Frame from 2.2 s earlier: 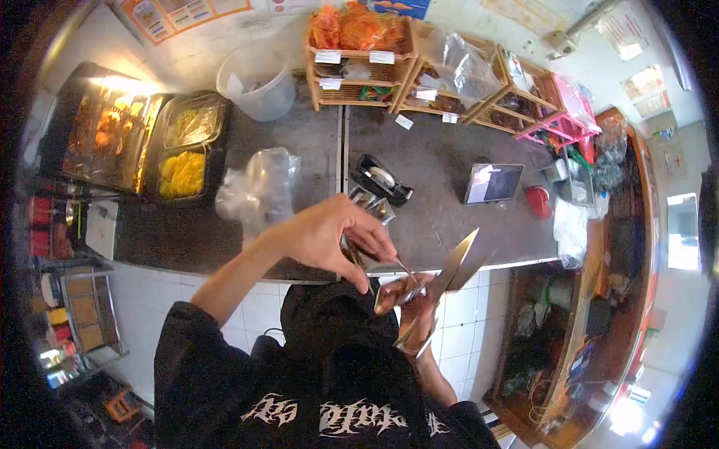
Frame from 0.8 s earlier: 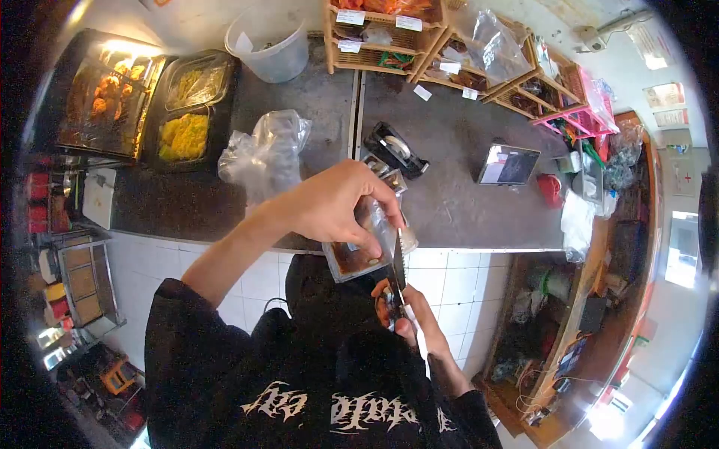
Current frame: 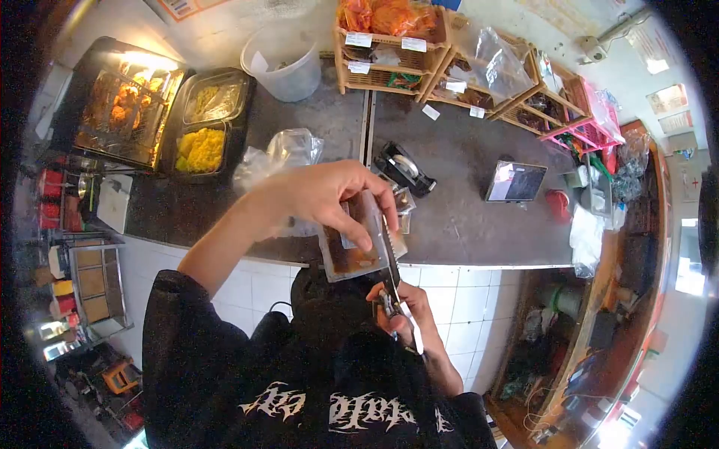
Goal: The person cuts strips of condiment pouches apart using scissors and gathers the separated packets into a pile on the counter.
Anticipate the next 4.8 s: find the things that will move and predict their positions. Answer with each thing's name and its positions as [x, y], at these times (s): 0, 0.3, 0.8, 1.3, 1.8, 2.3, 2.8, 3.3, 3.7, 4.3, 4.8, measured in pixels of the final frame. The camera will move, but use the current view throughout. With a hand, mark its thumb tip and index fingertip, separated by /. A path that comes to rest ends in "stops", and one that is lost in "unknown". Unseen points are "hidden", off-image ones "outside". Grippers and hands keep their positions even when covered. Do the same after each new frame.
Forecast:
metal kitchen scissors: [393, 283] [390, 278] [390, 273] [388, 274] [386, 256] [458, 219] [427, 278] [405, 286] [404, 293] [404, 285] [392, 277]
strip of brown condiment pouches: [357, 245] [361, 248] [362, 246] [358, 258] [358, 268] [393, 225] [350, 238] [370, 234] [378, 232] [380, 240] [373, 242]
left hand: [364, 259]/[387, 232] [369, 271]/[396, 246] [371, 271]/[397, 243] [370, 273]/[400, 251] [370, 288]/[403, 260] [381, 286]/[405, 243] [358, 225]/[361, 212] [370, 246]/[400, 220] [379, 248]/[411, 221] [381, 261]/[413, 232] [370, 271]/[400, 236]
right hand: [399, 325]/[370, 296] [406, 324]/[359, 290] [404, 313]/[363, 278] [408, 322]/[367, 289] [394, 295]/[369, 254] [426, 212]/[436, 199] [409, 316]/[403, 267] [402, 321]/[384, 281] [405, 335]/[382, 291] [405, 335]/[375, 291] [396, 324]/[366, 284]

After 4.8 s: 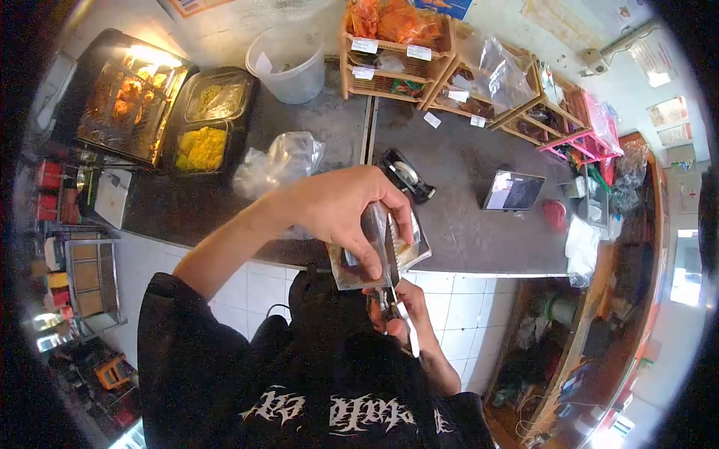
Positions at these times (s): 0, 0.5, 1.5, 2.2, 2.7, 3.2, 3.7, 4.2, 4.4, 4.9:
metal kitchen scissors: [393, 283] [397, 280] [468, 244] [392, 301] [389, 295] [388, 281] [383, 273] [399, 285] [367, 283] [359, 284]
strip of brown condiment pouches: [376, 249] [377, 253] [396, 235] [372, 217] [370, 245] [373, 249] [357, 245] hidden hidden hidden
left hand: [373, 277]/[403, 244] [378, 284]/[406, 255] [371, 296]/[404, 258] [364, 242]/[383, 211] [367, 272]/[405, 241] [372, 282]/[404, 253] [364, 256]/[377, 238] [287, 216]/[288, 213] [282, 213]/[278, 210] [283, 207]/[279, 204]
right hand: [397, 329]/[367, 290] [400, 325]/[363, 279] [425, 240]/[443, 225] [385, 335]/[376, 297] [384, 338]/[371, 307] [385, 323]/[367, 303] [377, 272]/[371, 279] [395, 294]/[387, 289] [352, 294]/[357, 286] [339, 299]/[350, 286]

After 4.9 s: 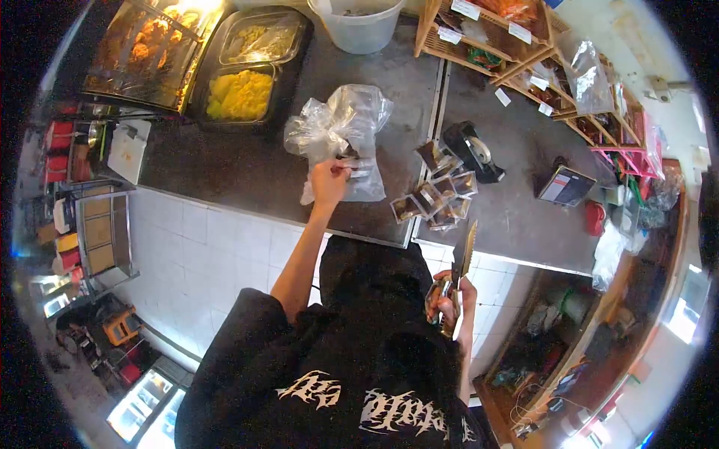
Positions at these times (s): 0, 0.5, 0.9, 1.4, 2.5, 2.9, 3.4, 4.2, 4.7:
metal kitchen scissors: [456, 281] [458, 270] [450, 239] [450, 191] [442, 312] [441, 314] [439, 309] [524, 269] [456, 313]
strip of brown condiment pouches: [351, 166] [329, 166] [327, 159] [378, 212] [417, 265] [425, 275] [424, 291] [475, 245] [433, 251]
left hand: [348, 170]/[343, 167] [315, 162]/[317, 164] [300, 148]/[307, 147] [375, 234]/[359, 164] [426, 274]/[462, 243] [432, 287]/[472, 257] [430, 313]/[462, 283] [456, 301]/[480, 268] [438, 250]/[448, 233]
right hand: [441, 298]/[439, 278] [439, 286]/[437, 263] [404, 253]/[434, 220] [405, 200]/[427, 186] [444, 355]/[415, 306] [442, 361]/[417, 318] [436, 359]/[408, 314] [488, 259]/[506, 249] [438, 345]/[441, 303]

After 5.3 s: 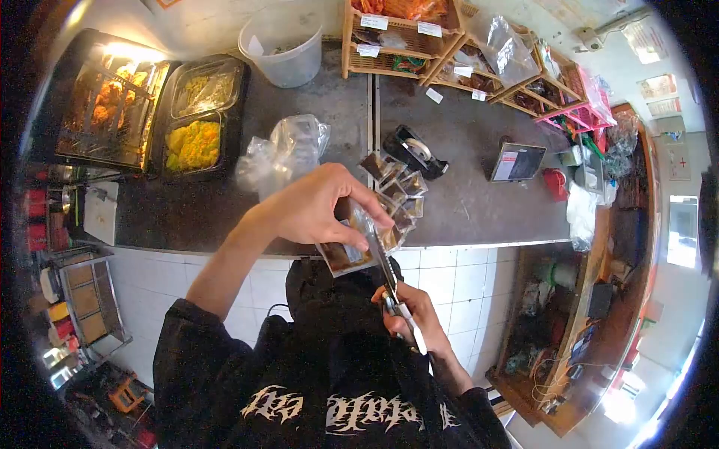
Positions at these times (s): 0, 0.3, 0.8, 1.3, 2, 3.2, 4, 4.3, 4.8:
metal kitchen scissors: [392, 286] [385, 280] [377, 272] [460, 224] [392, 307] [377, 285] [445, 228] [403, 289] [378, 292]
strip of brown condiment pouches: [355, 242] [354, 248] [347, 250] [386, 212] [353, 234] [361, 265] [382, 235] [349, 236] [339, 237]
left hand: [363, 249]/[387, 224] [366, 265]/[382, 231] [362, 270]/[385, 233] [365, 292]/[385, 241] [347, 253]/[364, 218] [366, 286]/[389, 251] [361, 255]/[375, 226] [354, 249]/[360, 231] [343, 263]/[367, 231]
right hand: [388, 327]/[377, 300] [385, 321]/[365, 296] [372, 303]/[359, 290] [410, 226]/[429, 207] [386, 340]/[374, 304] [374, 318]/[357, 300] [395, 240]/[417, 222] [380, 306]/[389, 266] [375, 331]/[364, 298]

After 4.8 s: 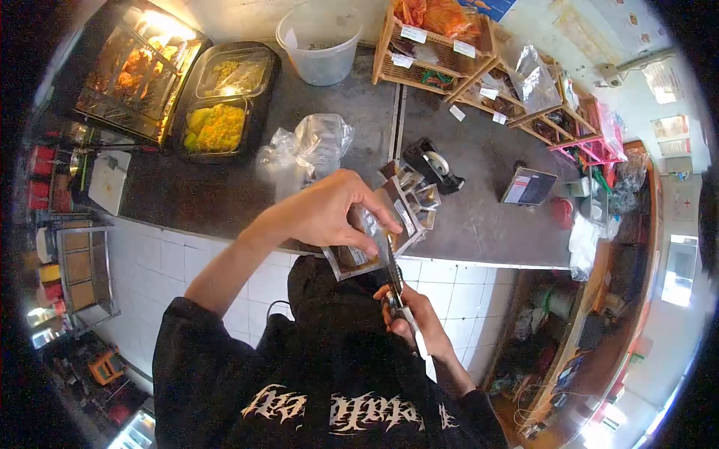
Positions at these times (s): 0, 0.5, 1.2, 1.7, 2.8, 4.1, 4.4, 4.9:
metal kitchen scissors: [397, 292] [395, 284] [398, 282] [401, 271] [429, 278] [424, 277] [405, 288] [384, 321]
strip of brown condiment pouches: [371, 233] [376, 243] [379, 257] [372, 259] hidden hidden hidden hidden
strip of brown condiment pouches: hidden hidden hidden hidden [305, 173] [289, 272] [270, 253] [331, 263]
left hand: [372, 259]/[398, 230] [380, 266]/[395, 240] [387, 274]/[408, 255] [380, 264]/[395, 248] [290, 182]/[287, 181] [294, 263]/[293, 253] [270, 266]/[273, 252] [335, 276]/[354, 238]
right hand: [394, 328]/[379, 298] [386, 321]/[376, 298] [396, 317]/[373, 302] [393, 295]/[385, 273] [413, 292]/[411, 269] [400, 280]/[412, 263] [403, 306]/[390, 281] [384, 360]/[368, 319]

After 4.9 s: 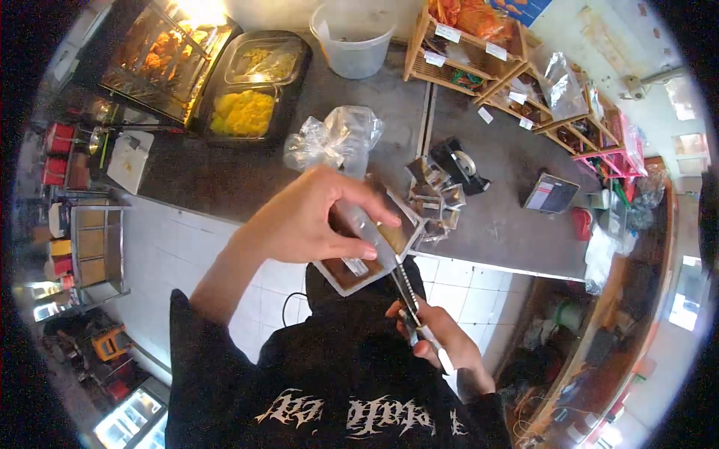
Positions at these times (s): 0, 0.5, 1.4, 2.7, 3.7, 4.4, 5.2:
metal kitchen scissors: [411, 312] [422, 305] [426, 286] [439, 293] [430, 288] [447, 265] [445, 294]
strip of brown condiment pouches: [366, 247] [394, 247] [403, 262] [393, 208] [411, 242] [425, 244] [393, 228]
left hand: [369, 261]/[392, 223] [401, 260]/[432, 229] [410, 284]/[436, 252] [402, 221]/[410, 201] [424, 264]/[442, 244] [437, 268]/[458, 241] [394, 234]/[400, 215]
right hand: [409, 351]/[394, 310] [419, 351]/[400, 318] [430, 328]/[400, 308] [431, 321]/[424, 294] [424, 325]/[406, 301] [444, 298]/[422, 268] [429, 324]/[430, 286]

